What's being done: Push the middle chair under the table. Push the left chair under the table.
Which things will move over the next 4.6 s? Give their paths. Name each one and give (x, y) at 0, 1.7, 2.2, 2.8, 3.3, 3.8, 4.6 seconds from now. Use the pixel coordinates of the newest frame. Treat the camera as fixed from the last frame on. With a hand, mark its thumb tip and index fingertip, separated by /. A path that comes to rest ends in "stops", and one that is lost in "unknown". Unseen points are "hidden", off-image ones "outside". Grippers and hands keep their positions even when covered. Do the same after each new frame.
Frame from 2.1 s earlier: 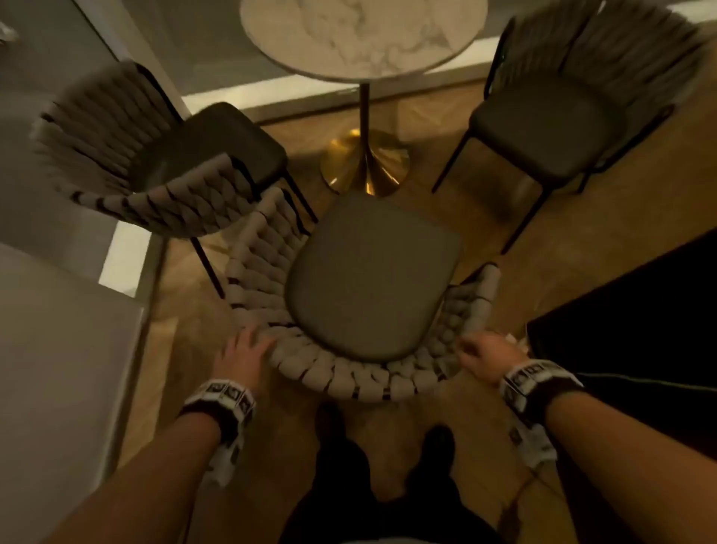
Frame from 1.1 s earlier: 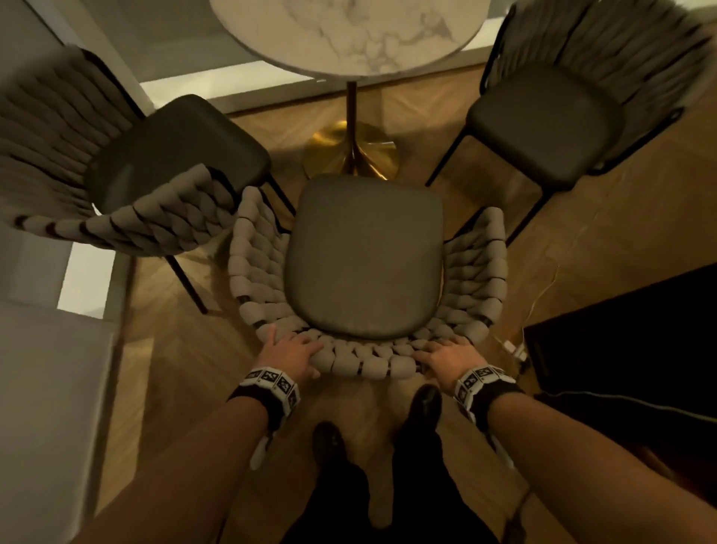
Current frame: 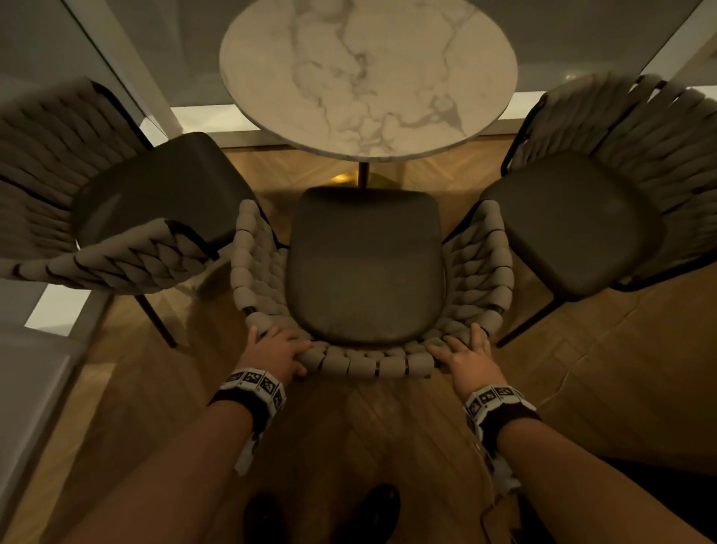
gray woven-back chair: (367, 283) (362, 258) stops
gray woven-back chair: (129, 202) (129, 202) (129, 202) (129, 202) (118, 186) (132, 150) (155, 130)

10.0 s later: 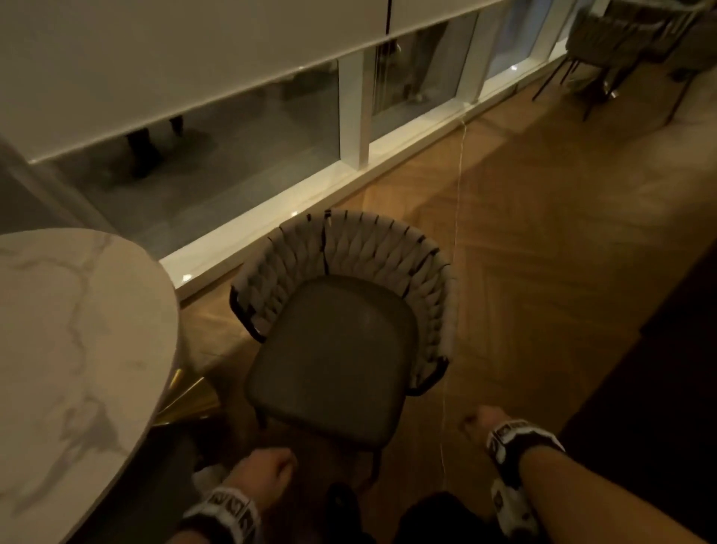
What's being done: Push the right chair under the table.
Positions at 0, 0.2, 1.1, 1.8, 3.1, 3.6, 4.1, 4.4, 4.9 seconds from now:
gray woven-back chair: (342, 337) (342, 337) (334, 320) (305, 297) (260, 284) (239, 296) stops

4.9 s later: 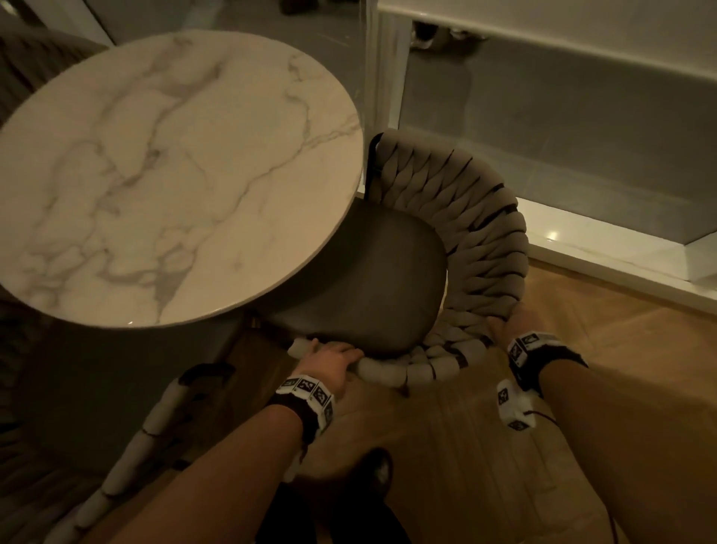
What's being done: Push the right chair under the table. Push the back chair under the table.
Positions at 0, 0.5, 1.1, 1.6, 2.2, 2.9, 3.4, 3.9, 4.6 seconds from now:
gray woven-back chair: (95, 409) (95, 409) (106, 387) (108, 363) (80, 377) (78, 379) (77, 376) (51, 360) (51, 360)
gray woven-back chair: (398, 271) (412, 270) (412, 270) (412, 270) (396, 275) (366, 284) outside stops
left hand: (349, 371)/(364, 345) (166, 443)/(167, 407) (60, 543)/(80, 496) (51, 513)/(76, 470) (106, 479)/(102, 443) (94, 486)/(106, 441) (93, 470)/(98, 452) unknown
right hand: (486, 317)/(510, 314) (280, 359)/(274, 348) (159, 412)/(162, 395) (156, 396)/(160, 378) (346, 390)/(358, 357) (338, 387)/(342, 356) (305, 366)/(314, 355) unknown

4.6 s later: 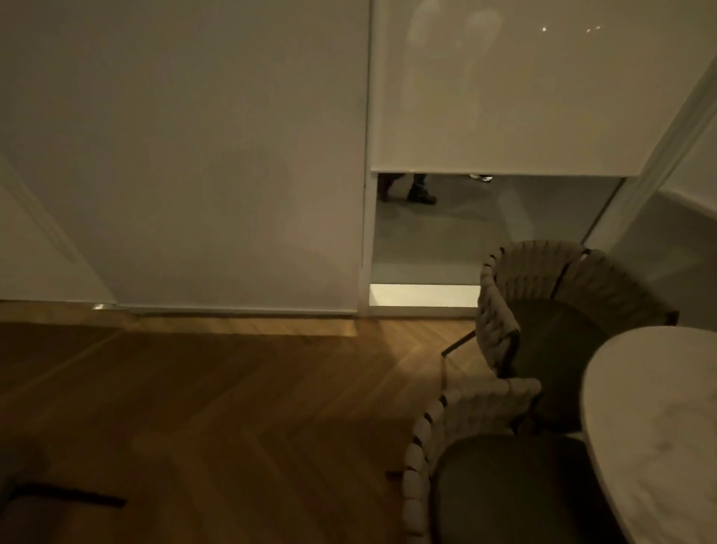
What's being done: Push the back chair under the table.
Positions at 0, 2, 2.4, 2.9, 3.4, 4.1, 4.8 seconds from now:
gray woven-back chair: (499, 482) (499, 482) (499, 482) (499, 482) (499, 482) (499, 514) (508, 523)
gray woven-back chair: (555, 331) (555, 331) (553, 288) (578, 296) (588, 293) (578, 294) (578, 293)

